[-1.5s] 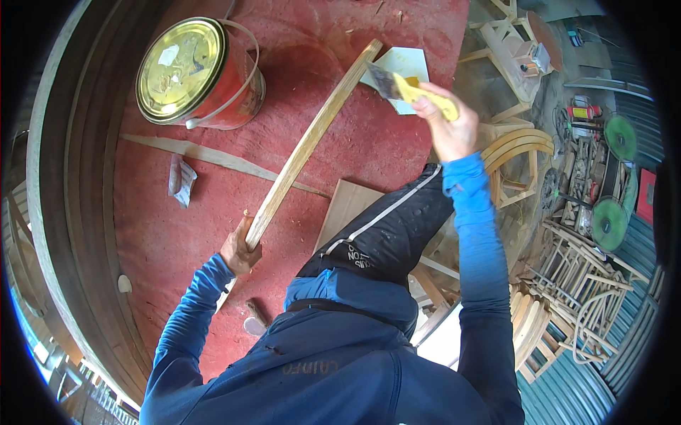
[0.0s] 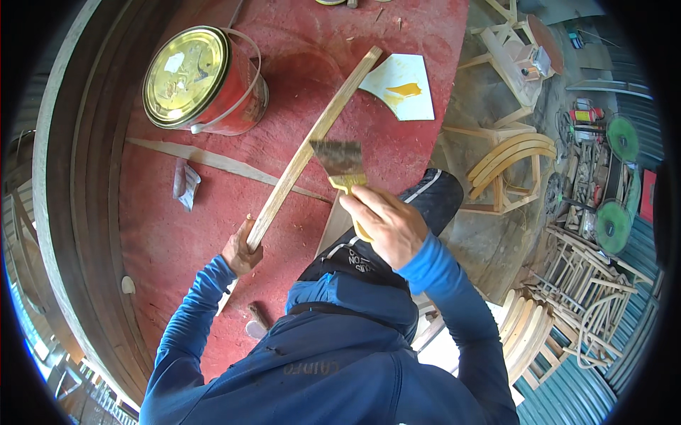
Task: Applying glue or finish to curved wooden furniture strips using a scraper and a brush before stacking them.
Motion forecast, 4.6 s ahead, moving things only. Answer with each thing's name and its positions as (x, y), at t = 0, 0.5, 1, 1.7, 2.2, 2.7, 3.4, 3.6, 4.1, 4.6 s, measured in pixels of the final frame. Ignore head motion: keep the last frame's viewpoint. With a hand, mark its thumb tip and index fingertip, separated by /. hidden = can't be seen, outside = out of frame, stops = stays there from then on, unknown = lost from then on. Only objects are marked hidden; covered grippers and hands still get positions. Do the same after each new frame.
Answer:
curved wooden strip: (292, 173) (280, 176) (269, 179) (273, 178) stops
yellow-handled metal scraper: (347, 182) (420, 140) (431, 119) (416, 108) (413, 111) (418, 99) (407, 100) (391, 94) (363, 110) (369, 88)
left hand: (256, 247)/(257, 227) (240, 264)/(239, 245) (230, 269)/(228, 256) stops
right hand: (357, 220)/(347, 194) (443, 152)/(440, 138) (433, 129)/(434, 117) (420, 119)/(419, 108) (420, 120)/(416, 110) (424, 101)/(425, 92) (415, 106)/(413, 94) (405, 100)/(403, 90) (369, 140)/(360, 120) (378, 101)/(371, 91)

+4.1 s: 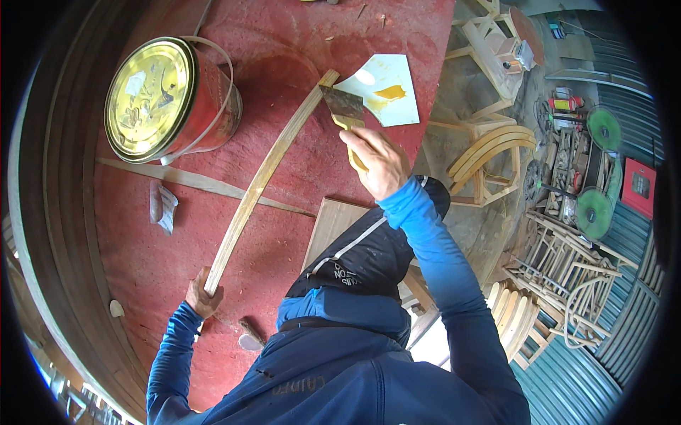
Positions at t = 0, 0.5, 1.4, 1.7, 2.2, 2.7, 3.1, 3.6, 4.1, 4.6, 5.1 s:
yellow-handled metal scraper: (348, 122) (355, 100) (337, 144) (364, 99) (369, 95) (352, 106) (410, 116) (394, 110) (373, 125) (337, 166) (319, 181)
right hand: (354, 154)/(344, 134) (365, 114)/(357, 103) (347, 174)/(337, 157) (372, 121)/(366, 105) (372, 108)/(362, 92) (355, 124)/(347, 109) (415, 125)/(414, 113) (401, 119)/(397, 109) (394, 135)/(388, 123) (354, 195)/(345, 179) (335, 210)/(322, 194)

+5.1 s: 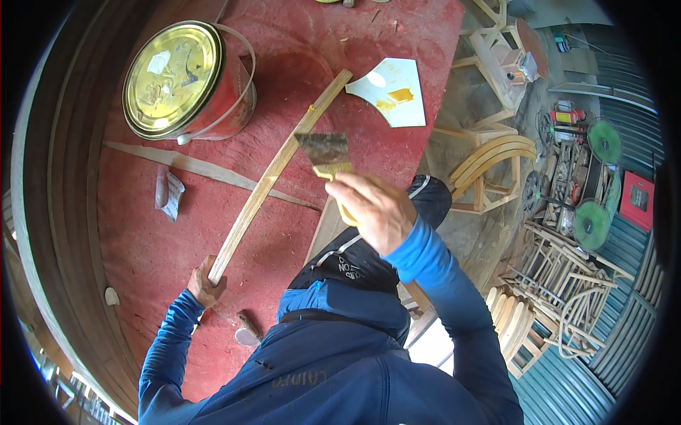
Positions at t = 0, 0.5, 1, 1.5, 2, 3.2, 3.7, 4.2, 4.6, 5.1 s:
yellow-handled metal scraper: (333, 171) (343, 159) (355, 145) (361, 117) (379, 145) (384, 111) (356, 142) (333, 170) (342, 145) (388, 108)
left hand: (222, 279)/(219, 267) (221, 279)/(219, 265) (221, 279)/(218, 266) (223, 279)/(220, 265) (230, 281)/(227, 266) (235, 284)/(228, 267) (230, 284)/(223, 271) (230, 283)/(226, 269) (229, 282)/(225, 269) (222, 277)/(221, 262)
right hand: (347, 200)/(335, 183) (362, 182)/(355, 164) (371, 174)/(366, 156) (372, 150)/(367, 133) (396, 167)/(399, 148) (395, 122)/(398, 110) (371, 162)/(367, 143) (352, 188)/(346, 170) (352, 170)/(342, 152) (393, 120)/(394, 107)

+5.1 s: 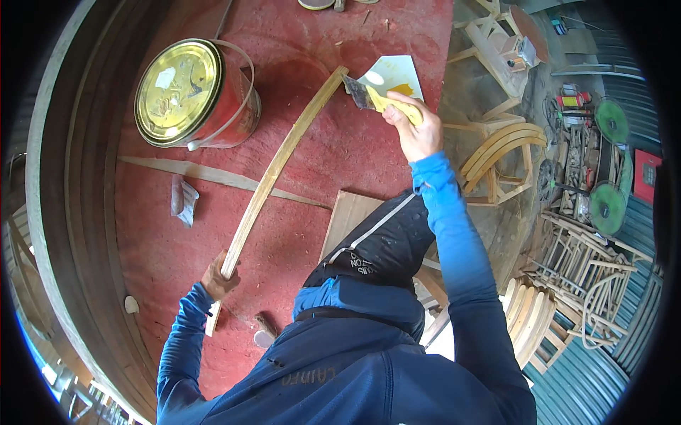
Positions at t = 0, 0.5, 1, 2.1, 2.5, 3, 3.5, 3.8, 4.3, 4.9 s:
curved wooden strip: (267, 182) (257, 185) (279, 188) (315, 199) (312, 199) (277, 191) (281, 190) (278, 193) (274, 191) (267, 191)
yellow-handled metal scraper: (380, 102) (368, 128) (358, 160) (388, 95) (371, 139) (352, 128) (387, 54) (373, 70) (306, 245) (318, 230)
left hand: (237, 281)/(235, 266) (234, 280)/(231, 265) (249, 283)/(244, 267) (277, 285)/(269, 269) (274, 287)/(266, 270) (245, 282)/(242, 267) (246, 283)/(243, 269) (245, 281)/(243, 267) (247, 277)/(244, 263) (246, 275)/(243, 260)
right hand: (386, 113)/(386, 101) (393, 140)/(389, 128) (393, 161)/(387, 149) (400, 71)/(398, 73) (381, 114)/(379, 113) (371, 108)/(366, 103) (396, 40)/(396, 38) (381, 62)/(382, 57) (319, 253)/(316, 241) (338, 256)/(323, 243)

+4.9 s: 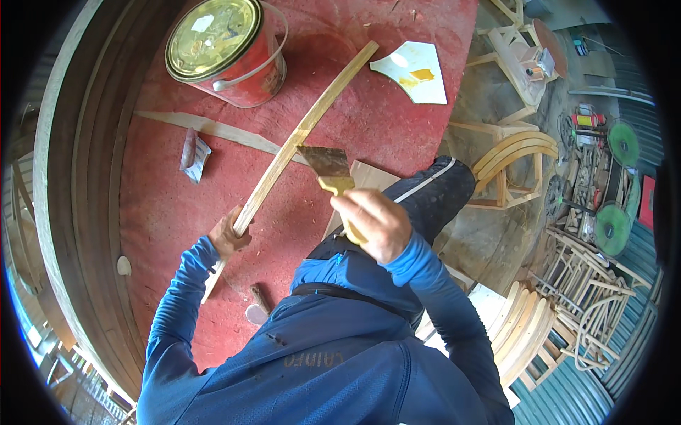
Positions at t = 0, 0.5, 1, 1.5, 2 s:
yellow-handled metal scraper: (336, 185) (341, 183) (326, 189) (404, 83) (327, 179)
right hand: (352, 217)/(340, 197) (354, 216)/(340, 196) (348, 208)/(343, 189) (413, 89)/(411, 80) (347, 188)/(342, 168)

